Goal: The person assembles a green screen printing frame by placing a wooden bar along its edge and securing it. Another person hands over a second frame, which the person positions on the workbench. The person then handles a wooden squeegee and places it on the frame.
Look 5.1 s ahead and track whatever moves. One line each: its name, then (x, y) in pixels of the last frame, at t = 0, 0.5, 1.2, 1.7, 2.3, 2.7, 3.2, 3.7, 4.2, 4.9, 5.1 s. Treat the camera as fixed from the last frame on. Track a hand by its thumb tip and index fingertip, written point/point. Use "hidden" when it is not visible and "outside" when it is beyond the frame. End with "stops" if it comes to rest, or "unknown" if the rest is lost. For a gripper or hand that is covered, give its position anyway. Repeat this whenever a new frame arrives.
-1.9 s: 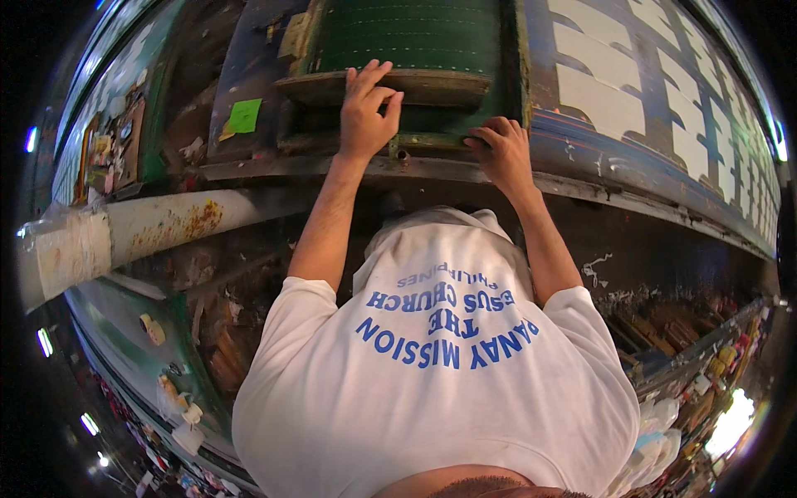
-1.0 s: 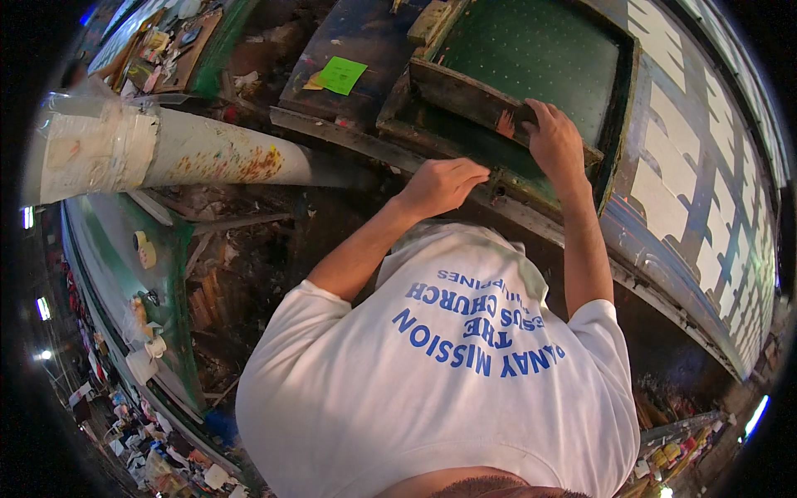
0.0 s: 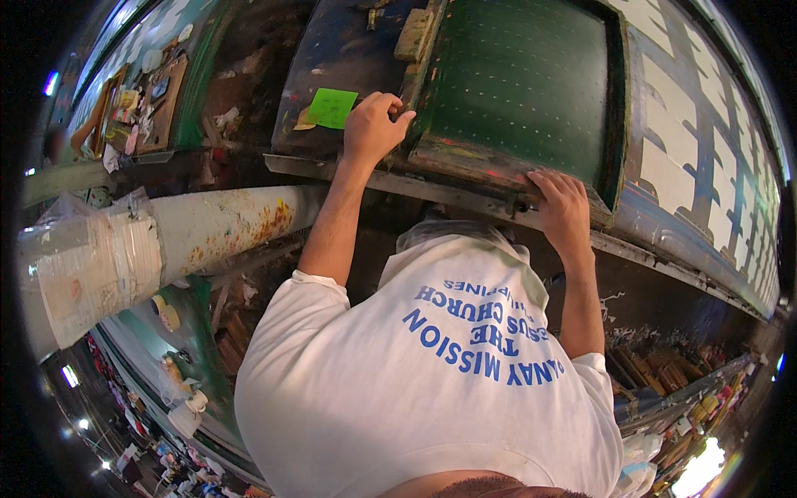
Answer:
left hand: (410, 113)/(400, 102) (411, 113)/(411, 109) (350, 173)/(347, 168) (408, 110)/(403, 106) (400, 110)/(397, 108) (342, 169)/(342, 165) (396, 130)/(395, 110) (386, 120)/(391, 113) (406, 123)/(394, 118) (409, 131)/(396, 124) (406, 129)/(393, 123)
right hand: (544, 196)/(535, 174) (527, 212)/(532, 190) (520, 219)/(520, 203) (526, 224)/(527, 212) (533, 222)/(535, 211) (512, 219)/(511, 207) (496, 217)/(495, 206) (491, 215)/(490, 203) (467, 216)/(466, 204) (454, 186)/(450, 171) (461, 186)/(459, 170)

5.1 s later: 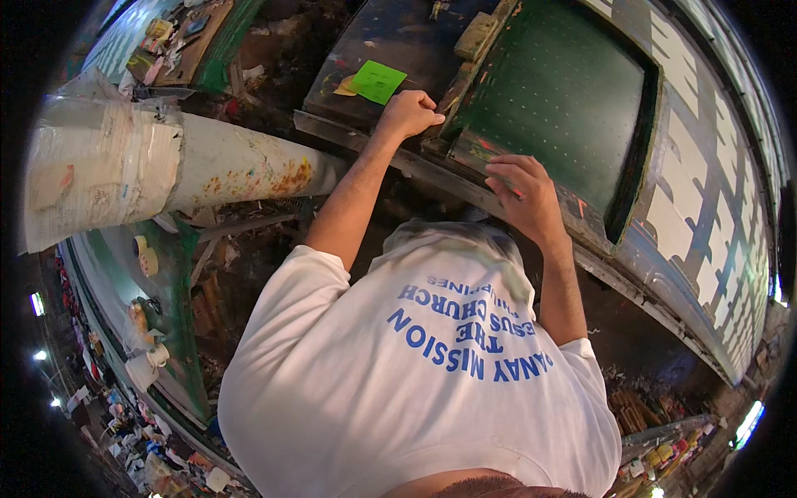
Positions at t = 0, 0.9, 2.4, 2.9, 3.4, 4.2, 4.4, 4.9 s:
left hand: (442, 117)/(430, 108) (441, 93)/(425, 97) (469, 76)/(464, 75) (459, 70)/(450, 72) (457, 75)/(448, 80) (450, 91)/(445, 83) (459, 86)/(457, 82) (395, 45)/(398, 35)
right hand: (492, 180)/(493, 165) (510, 193)/(510, 179) (475, 160)/(479, 147) (478, 152)/(480, 139) (485, 141)/(486, 128) (473, 145)/(474, 132) (477, 145)/(479, 131) (482, 142)/(481, 128)

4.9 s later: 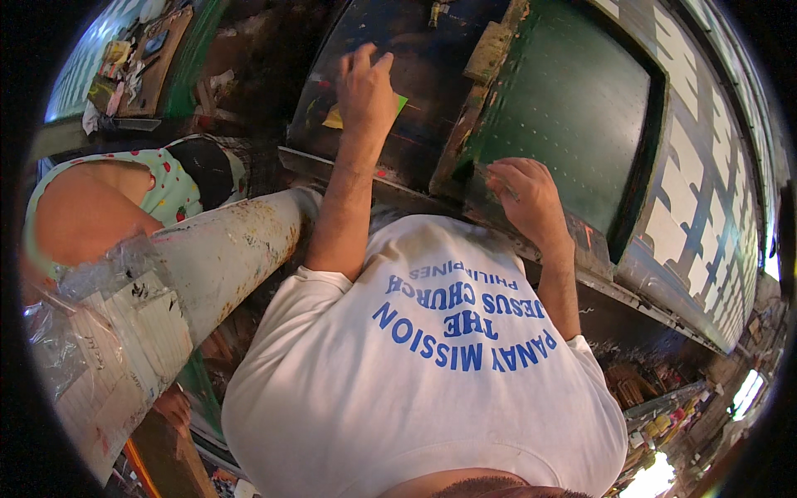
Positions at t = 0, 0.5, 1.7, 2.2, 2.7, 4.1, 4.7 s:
left hand: (391, 66)/(393, 54) (475, 108)/(463, 98) (427, 115)/(422, 112) (466, 106)/(461, 103) (458, 107)/(453, 106) (465, 106)/(459, 107) (445, 96)/(436, 98)

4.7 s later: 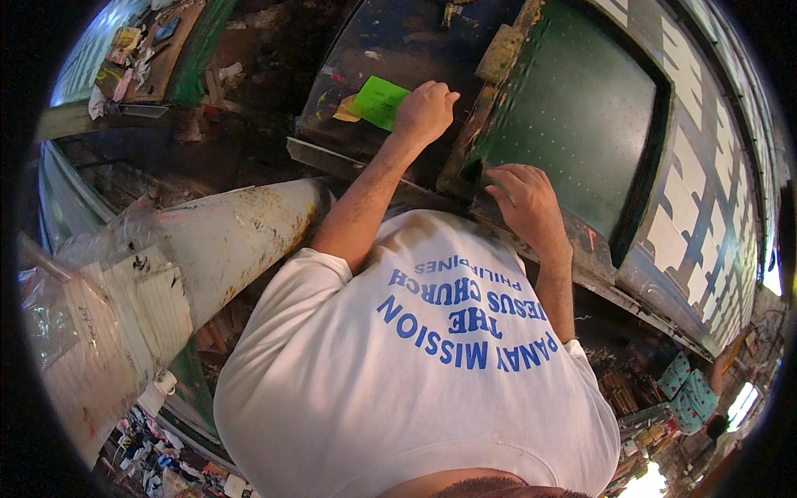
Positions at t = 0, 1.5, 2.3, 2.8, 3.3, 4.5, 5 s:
left hand: (455, 95)/(446, 98) (473, 113)/(464, 113) (460, 131)/(466, 125) (461, 138)/(456, 130) (448, 161)/(442, 153) (466, 173)/(459, 153) (470, 144)/(465, 133)
right hand: (494, 190)/(494, 175) (500, 118)/(491, 104) (498, 122)/(476, 113) (491, 130)/(467, 116) (480, 138)/(461, 129) (485, 151)/(470, 129) (496, 123)/(486, 112)

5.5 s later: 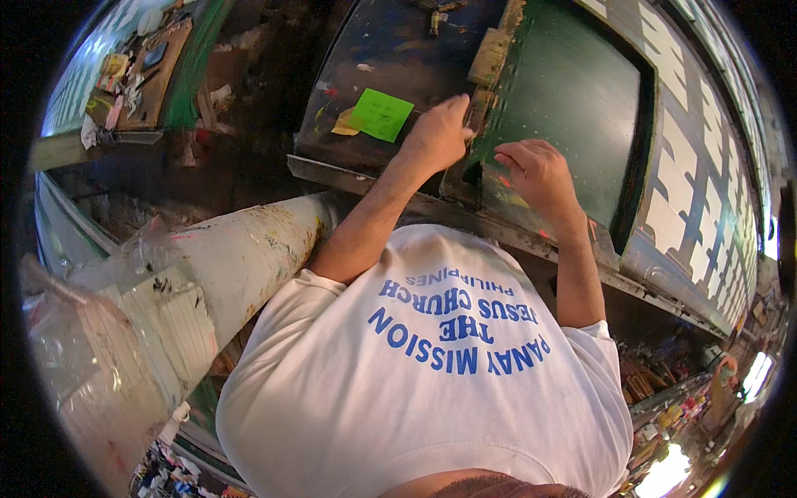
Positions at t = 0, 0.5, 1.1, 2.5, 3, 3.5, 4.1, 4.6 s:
left hand: (469, 134)/(465, 108) (454, 93)/(451, 85) (435, 227)/(443, 224) (143, 216)/(134, 198) (171, 116)/(168, 108) (273, 5)/outside outside outside
right hand: (506, 165)/(503, 150) (453, 247)/(438, 234) (439, 287)/(429, 269) (153, 200)/(161, 200) (144, 113)/(150, 124) outside outside outside

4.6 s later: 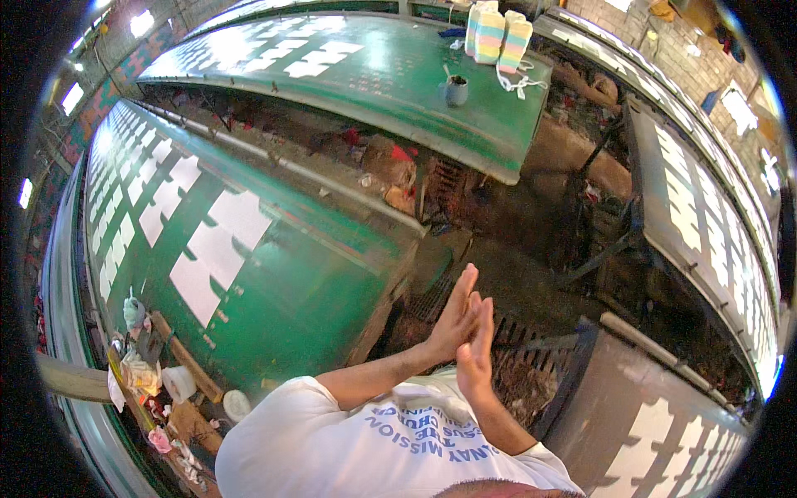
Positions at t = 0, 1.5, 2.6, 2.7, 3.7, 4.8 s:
left hand: (479, 309)/(476, 273) (603, 156)/(602, 160) (651, 183)/(651, 185) (651, 182)/(652, 185) (634, 173)/(637, 185) (613, 166)/(619, 184)
right hand: (462, 348)/(484, 300) (610, 161)/(609, 160) (651, 191)/(659, 207) (650, 188)/(658, 203) (634, 171)/(638, 187) (613, 166)/(617, 196)

